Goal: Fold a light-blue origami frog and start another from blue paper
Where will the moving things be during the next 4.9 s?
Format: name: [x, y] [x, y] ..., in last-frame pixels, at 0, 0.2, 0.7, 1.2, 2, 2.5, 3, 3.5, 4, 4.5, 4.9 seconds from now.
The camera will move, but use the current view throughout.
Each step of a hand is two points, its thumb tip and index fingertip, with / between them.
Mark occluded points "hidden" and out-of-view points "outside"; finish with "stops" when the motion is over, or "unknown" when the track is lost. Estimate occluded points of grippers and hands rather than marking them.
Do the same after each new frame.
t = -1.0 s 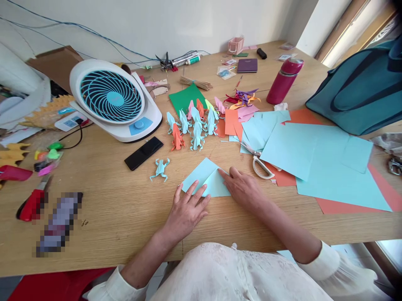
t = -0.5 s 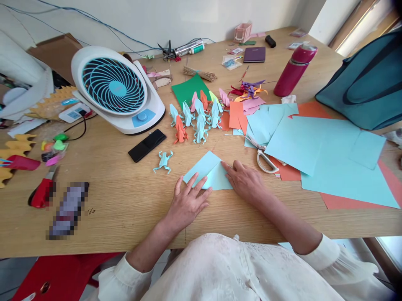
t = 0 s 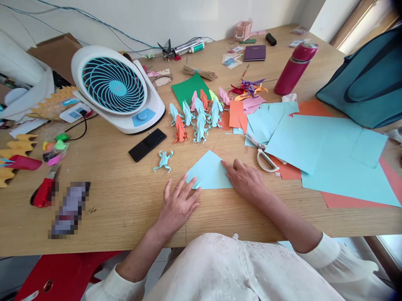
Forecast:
light-blue folded paper sheet: [210, 171] [210, 172] [209, 171] [209, 170] [210, 182] [217, 208] [222, 213] [220, 210] [225, 191] [223, 184] [223, 187]
left hand: [198, 202]/[201, 191] [195, 202]/[199, 192] [214, 211]/[216, 190] [214, 214]/[212, 189] [201, 214]/[207, 201] [207, 243]/[208, 221] [200, 222]/[206, 218] [206, 210]/[209, 212] [203, 194]/[200, 165] [212, 188]/[211, 176] [218, 183]/[217, 176]
right hand: [228, 173]/[224, 162] [228, 173]/[224, 162] [228, 173]/[224, 163] [227, 174]/[224, 162] [224, 217]/[222, 194] [244, 249]/[232, 238] [264, 246]/[247, 239] [243, 216]/[236, 208] [236, 195]/[231, 187] [252, 187]/[249, 174] [250, 185]/[248, 174]

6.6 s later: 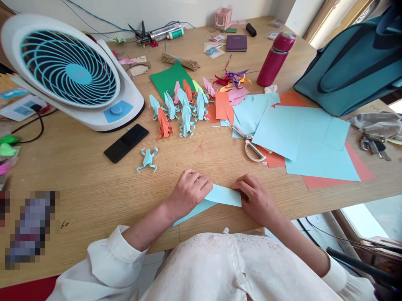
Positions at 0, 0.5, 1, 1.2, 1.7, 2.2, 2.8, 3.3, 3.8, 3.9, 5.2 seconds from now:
light-blue folded paper sheet: [214, 197] [208, 196] [221, 180] [215, 186] [214, 192] [217, 185] [217, 179] stops
left hand: [205, 184]/[208, 188] [206, 180]/[202, 173] [201, 174]/[200, 163] [199, 189]/[201, 189] [191, 207]/[203, 199] [200, 205]/[202, 204] [203, 187]/[200, 188] [202, 186]/[205, 178] [205, 208]/[218, 196] stops
right hand: [246, 193]/[233, 193] [239, 170]/[224, 172] [193, 153]/[174, 136] [227, 199]/[217, 169] [237, 206]/[224, 201] [235, 204]/[229, 202] [228, 181]/[226, 177] [227, 181]/[224, 176] [227, 181]/[224, 176] [228, 181]/[223, 176] [237, 201]/[224, 195]

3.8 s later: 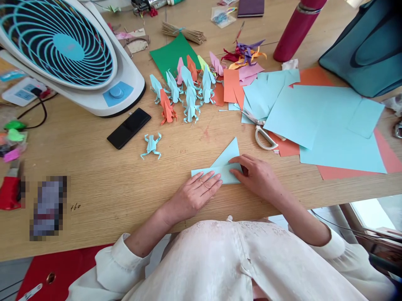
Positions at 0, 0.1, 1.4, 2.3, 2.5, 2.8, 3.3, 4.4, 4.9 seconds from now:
right hand: [234, 170]/[230, 165] [234, 170]/[230, 165] [243, 190]/[231, 183] [246, 190]/[233, 183] [254, 189]/[243, 181] [244, 193]/[231, 186] stops

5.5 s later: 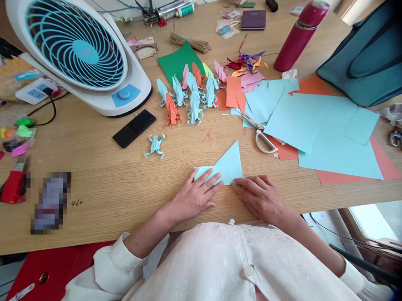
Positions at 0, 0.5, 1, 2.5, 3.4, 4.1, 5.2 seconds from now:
light-blue folded paper sheet: [226, 168] [227, 169] [226, 169] [221, 173] [230, 206] [230, 195] [235, 194]
left hand: [214, 205]/[223, 184] [214, 203]/[223, 184] [215, 203]/[224, 185] [208, 177]/[204, 163] [228, 196]/[222, 195] [222, 182]/[219, 186] [221, 181]/[219, 184]
right hand: [242, 194]/[232, 187] [248, 196]/[242, 188] [245, 197]/[237, 187] [243, 186]/[238, 186] [245, 195]/[240, 200] [245, 184]/[241, 191] [258, 188]/[255, 194]

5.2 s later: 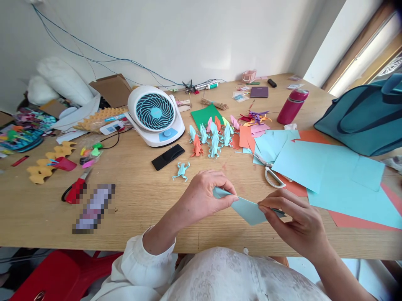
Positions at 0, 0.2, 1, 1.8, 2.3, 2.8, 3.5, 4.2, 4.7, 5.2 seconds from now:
light-blue folded paper sheet: [246, 209] [247, 209] [251, 210] [252, 210] [251, 209] [248, 204] [236, 206] [232, 201] [231, 198] [230, 198]
left hand: [236, 198]/[234, 199] [236, 197]/[233, 199] [236, 196]/[232, 199] [233, 192]/[229, 196] [232, 187]/[226, 191] [216, 165]/[213, 169] [231, 173]/[225, 179] [239, 209]/[234, 187] [239, 212]/[232, 189] [236, 205]/[231, 185]
right hand: [265, 209]/[262, 211] [267, 210]/[263, 212] [268, 208]/[267, 213] [268, 205]/[270, 211] [265, 202]/[268, 210] [266, 197]/[268, 204] [253, 201]/[264, 215] unknown

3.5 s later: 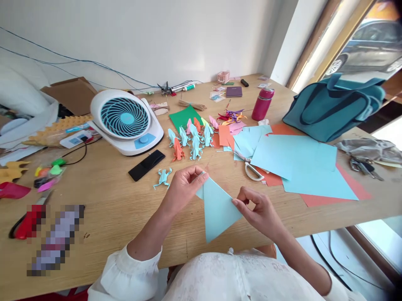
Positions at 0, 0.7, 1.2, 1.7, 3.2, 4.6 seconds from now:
light-blue folded paper sheet: [217, 207] [217, 201] [216, 198] [215, 198] [213, 199] [210, 198]
white-handled scissors: [249, 165] [249, 165] [249, 165] [249, 165] hidden [253, 190]
left hand: [209, 174]/[204, 182] [224, 208]/[218, 187] [224, 211]/[216, 189] [221, 204]/[215, 185] [219, 204]/[214, 184] [215, 200]/[210, 194]

